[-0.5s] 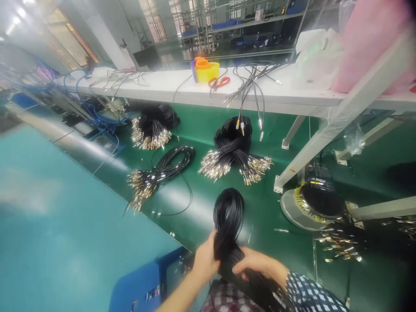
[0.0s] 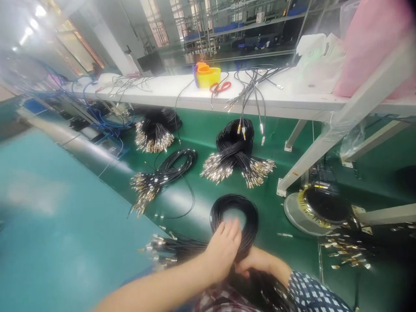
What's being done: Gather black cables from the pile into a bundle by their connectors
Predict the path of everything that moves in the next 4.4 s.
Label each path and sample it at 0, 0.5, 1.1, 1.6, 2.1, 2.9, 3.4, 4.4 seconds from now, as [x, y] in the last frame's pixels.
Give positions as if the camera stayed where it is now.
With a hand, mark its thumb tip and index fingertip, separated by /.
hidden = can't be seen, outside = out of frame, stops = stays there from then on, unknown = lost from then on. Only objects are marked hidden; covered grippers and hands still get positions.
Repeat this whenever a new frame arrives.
thick black cable bundle with metal connectors: [239, 217] [224, 193] [226, 137] [232, 148] [229, 148] [225, 144] stops
black cable bundle with white labels: [167, 174] [167, 174] [167, 174] [167, 174] [167, 174] [165, 170] [169, 174] [181, 183]
left hand: [230, 270]/[241, 231] [203, 234]/[222, 212] [223, 140]/[230, 131] [229, 142]/[235, 136] [224, 149]/[227, 136] [174, 175]/[173, 172] unknown
right hand: [236, 274]/[242, 272] [212, 239]/[215, 237] [229, 144]/[230, 144] [238, 149]/[240, 148] [237, 157]/[242, 145] [218, 214]/[219, 209] [188, 194]/[190, 200] [184, 202]/[186, 203]

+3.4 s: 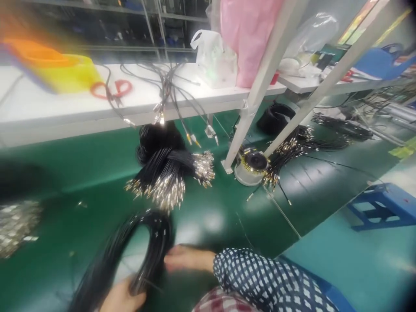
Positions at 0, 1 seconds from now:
black cable bundle with white labels: [91, 266] [133, 254]
right hand: [162, 259]/[164, 260] [167, 277]/[165, 272]

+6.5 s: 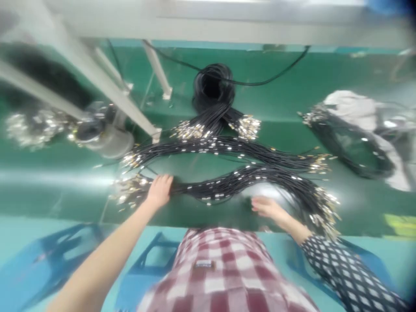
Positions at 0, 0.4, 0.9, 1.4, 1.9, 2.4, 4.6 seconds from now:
black cable bundle with white labels: [228, 185] [225, 187] [239, 183] [220, 195] [226, 192] [219, 196] outside
left hand: [165, 195]/[173, 180] [163, 198]/[171, 196] [159, 207]/[164, 206] [192, 227]/[185, 202] [235, 177]/[230, 145] [223, 188]/[224, 167] unknown
right hand: [253, 201]/[251, 199] [300, 178]/[298, 180] [189, 222]/[184, 174] [199, 204]/[201, 195] [240, 186]/[221, 187] [224, 193]/[231, 201] outside

